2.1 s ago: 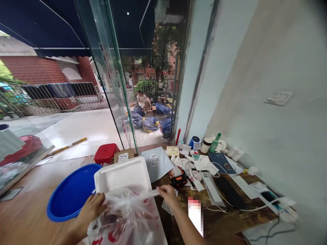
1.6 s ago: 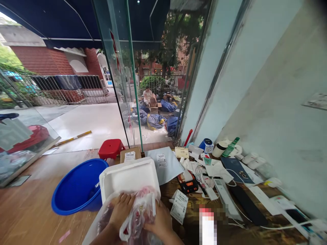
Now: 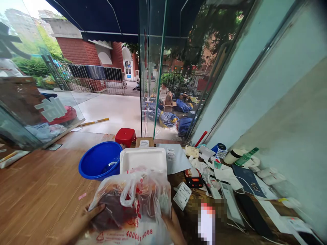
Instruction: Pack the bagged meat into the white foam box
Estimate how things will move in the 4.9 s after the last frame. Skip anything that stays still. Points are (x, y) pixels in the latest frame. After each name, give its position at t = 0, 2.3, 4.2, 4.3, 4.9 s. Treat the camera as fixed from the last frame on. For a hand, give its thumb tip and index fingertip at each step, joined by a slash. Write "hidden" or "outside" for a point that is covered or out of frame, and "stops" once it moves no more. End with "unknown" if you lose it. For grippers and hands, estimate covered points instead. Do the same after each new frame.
translucent plastic bag of meat with red print: (132, 210) (129, 215) (147, 224) (147, 224) (145, 221)
left hand: (104, 204)/(107, 203) (106, 210)/(112, 213) (140, 243)/(137, 222) (141, 244)/(139, 223) (152, 239)/(153, 219)
right hand: (161, 211)/(162, 204) (137, 242)/(143, 222) unknown

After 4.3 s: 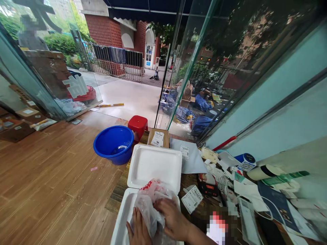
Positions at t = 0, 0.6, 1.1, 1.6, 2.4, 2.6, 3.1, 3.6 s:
translucent plastic bag of meat with red print: (151, 214) (149, 211) (151, 215) (146, 223) (152, 222) (152, 219) (154, 218) (156, 222)
left hand: (142, 230)/(142, 210) (154, 230)/(157, 211) (151, 225)/(143, 198) outside/(131, 206) (148, 201)/(151, 195) (146, 208)/(155, 206) (148, 198)/(150, 200) (170, 187)/(167, 174)
right hand: (159, 224)/(154, 202) (158, 198)/(157, 195) (157, 197)/(157, 181) (155, 214)/(155, 194) (158, 185)/(160, 169) (157, 166)/(158, 168) (166, 156)/(164, 162) (166, 157)/(165, 163)

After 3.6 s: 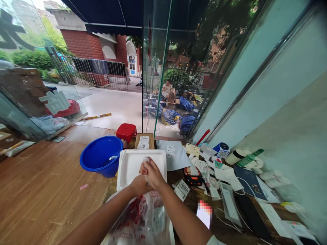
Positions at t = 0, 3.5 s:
left hand: (155, 185)/(153, 174) (148, 233)/(152, 225)
right hand: (147, 158)/(147, 163) (151, 199)/(148, 198)

